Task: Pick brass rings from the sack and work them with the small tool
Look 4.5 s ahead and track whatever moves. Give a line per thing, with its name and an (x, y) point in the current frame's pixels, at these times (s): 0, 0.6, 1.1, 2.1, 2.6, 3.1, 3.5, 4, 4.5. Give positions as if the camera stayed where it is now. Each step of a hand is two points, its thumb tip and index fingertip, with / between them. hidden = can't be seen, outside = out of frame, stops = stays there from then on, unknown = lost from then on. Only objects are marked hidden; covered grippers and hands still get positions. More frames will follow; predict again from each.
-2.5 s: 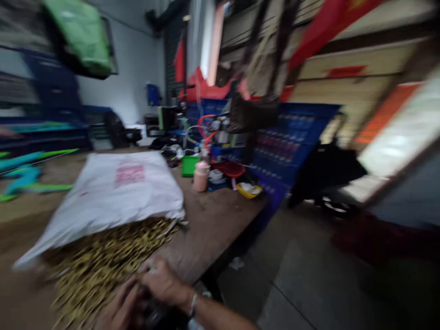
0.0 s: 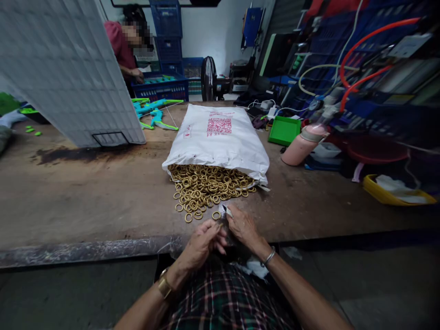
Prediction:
small white-handled knife: (226, 211) (222, 211) (224, 213) (218, 222) (218, 204) (220, 202) (226, 209) stops
bunch of brass rings: hidden hidden hidden hidden (206, 240) (201, 230) hidden hidden hidden
brass ring: (220, 226) (204, 232) hidden hidden hidden hidden hidden hidden hidden
left hand: (220, 225)/(221, 234) (209, 214)/(208, 221) (217, 219)/(219, 225) (215, 216)/(213, 225) (212, 219)/(215, 228) (206, 214)/(205, 220) (212, 212)/(213, 214) (214, 217)/(213, 224) (213, 216)/(212, 221)
right hand: (229, 214)/(226, 213) (223, 214)/(219, 212) (218, 213)/(220, 220) (223, 227)/(217, 225) (218, 205)/(216, 202) (222, 205)/(218, 204) (214, 212)/(217, 218) (215, 212)/(219, 220) (220, 213)/(220, 219)

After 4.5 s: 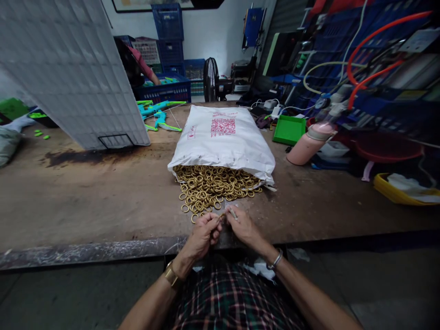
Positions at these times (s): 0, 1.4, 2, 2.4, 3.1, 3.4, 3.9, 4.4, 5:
small white-handled knife: (233, 214) (225, 207) (224, 208) (224, 208) (224, 210) (226, 208) (219, 220) (208, 232) (211, 220)
brass ring: hidden (219, 204) (219, 212) (215, 211) (213, 216) (212, 218) (209, 221) (199, 234) (202, 236)
left hand: (220, 217)/(219, 223) (206, 212)/(208, 219) (219, 210)/(219, 218) (216, 210)/(218, 221) (216, 215)/(218, 223) (218, 213)/(218, 221) (211, 226)/(211, 235) (199, 232)/(200, 239) (200, 238)/(202, 246)
right hand: (227, 214)/(227, 220) (223, 208)/(220, 210) unknown

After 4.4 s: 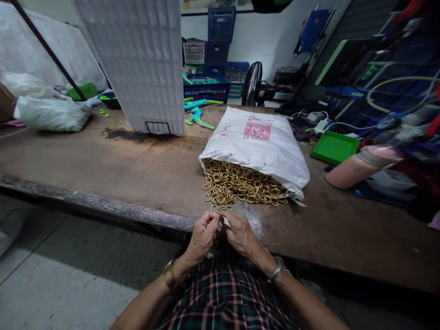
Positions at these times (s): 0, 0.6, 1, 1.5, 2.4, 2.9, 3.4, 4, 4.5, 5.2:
small white-handled knife: (226, 222) (229, 214) (236, 201) (238, 199) (246, 203) (243, 211) (242, 211) (239, 211) (229, 220) (245, 205)
brass ring: hidden hidden hidden hidden (237, 205) (232, 219) (230, 216) (228, 219) (225, 216) (222, 221)
left hand: (221, 217)/(220, 225) (222, 223)/(220, 231) (216, 216)/(217, 223) (216, 217)/(216, 223) (224, 210)/(224, 215) (230, 219)/(236, 214) (227, 218)/(229, 221) (228, 216)/(227, 224) (225, 215)/(223, 221) (224, 217)/(224, 225)
right hand: (228, 226)/(222, 226) (232, 219)/(226, 217) (232, 201)/(234, 201) (237, 200)/(235, 198) (240, 202)/(239, 205) (231, 219)/(232, 217) (231, 209)/(232, 218) (229, 211)/(230, 217) (233, 225)/(226, 223) (243, 206)/(241, 207)

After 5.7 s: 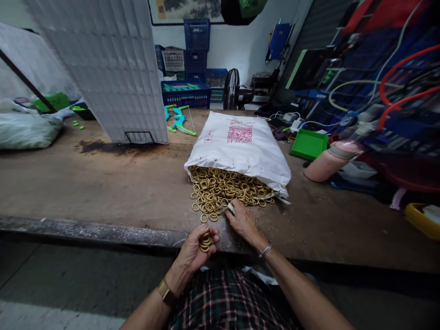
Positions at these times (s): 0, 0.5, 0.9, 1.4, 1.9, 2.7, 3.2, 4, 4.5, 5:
small white-handled knife: (230, 208) (229, 217) (226, 218) (227, 223) (220, 229) (227, 201) (232, 205) (239, 217) stops
bunch of brass rings: (206, 242) (208, 242) hidden hidden hidden (207, 244) (208, 240) (221, 233) hidden hidden
left hand: (210, 227)/(210, 230) (214, 222)/(215, 224) (218, 226)/(218, 232) (215, 225)/(214, 232) (215, 226)/(214, 231) (212, 225)/(213, 231) (212, 222)/(210, 226) (235, 224)/(236, 232) (232, 223)/(231, 231) (228, 222)/(225, 229)
right hand: (229, 210)/(229, 209) (219, 218)/(221, 221) (217, 219)/(220, 224) (221, 223)/(220, 229) (224, 235)/(217, 233) (228, 204)/(229, 203) (231, 206)/(227, 207) (229, 216)/(227, 224) (231, 218)/(232, 227) (231, 220)/(231, 228)

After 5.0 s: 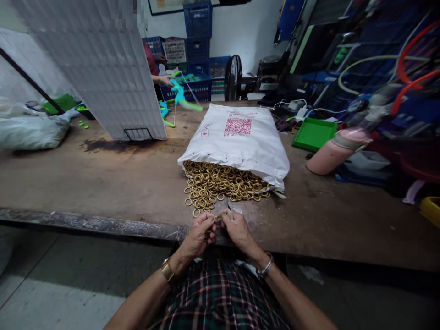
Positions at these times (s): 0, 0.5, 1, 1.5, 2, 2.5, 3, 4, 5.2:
small white-handled knife: (230, 214) (220, 222) (222, 209) (221, 198) (226, 207) (221, 206) (217, 213) (219, 213) (221, 208)
brass ring: hidden hidden hidden hidden (219, 210) (217, 211) (207, 215) (208, 216) (210, 224)
left hand: (215, 216)/(213, 223) (213, 217)/(212, 224) (212, 220)/(211, 228) (203, 216)/(208, 216) (201, 213)/(200, 218) (200, 213)/(201, 216) (207, 215)/(208, 222) (208, 219)/(208, 226) (207, 225)/(206, 233)
right hand: (221, 214)/(221, 222) (223, 227)/(216, 226) (226, 214)/(221, 211) (222, 199)/(221, 197) (226, 210)/(223, 210) (222, 209)/(221, 209) (209, 211)/(209, 215) (211, 212)/(211, 219) (223, 210)/(220, 209)

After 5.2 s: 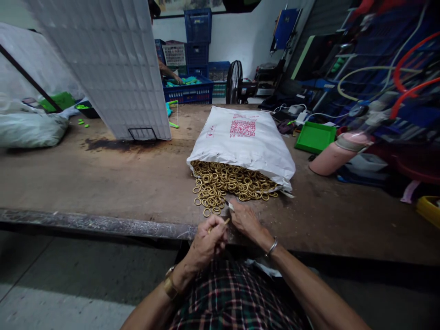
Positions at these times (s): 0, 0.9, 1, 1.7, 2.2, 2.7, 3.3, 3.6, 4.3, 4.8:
small white-handled knife: (230, 207) (225, 196) (224, 197) (225, 196) (226, 209) (226, 208) (225, 210) (227, 214) (220, 219) (231, 199)
left hand: (224, 223)/(222, 232) (208, 219)/(210, 217) (209, 221)/(209, 218) (210, 215)/(211, 217) (216, 209)/(218, 211) (217, 213)/(219, 218) (217, 214)/(216, 221) (214, 213)/(214, 220) stops
right hand: (232, 210)/(229, 208) (223, 196)/(224, 196) (223, 197)/(223, 196) (224, 197)/(224, 196) (221, 211)/(219, 211) (217, 208)/(220, 219) (216, 210)/(218, 219) (221, 214)/(220, 219) (225, 226)/(218, 222) (230, 202)/(229, 203)

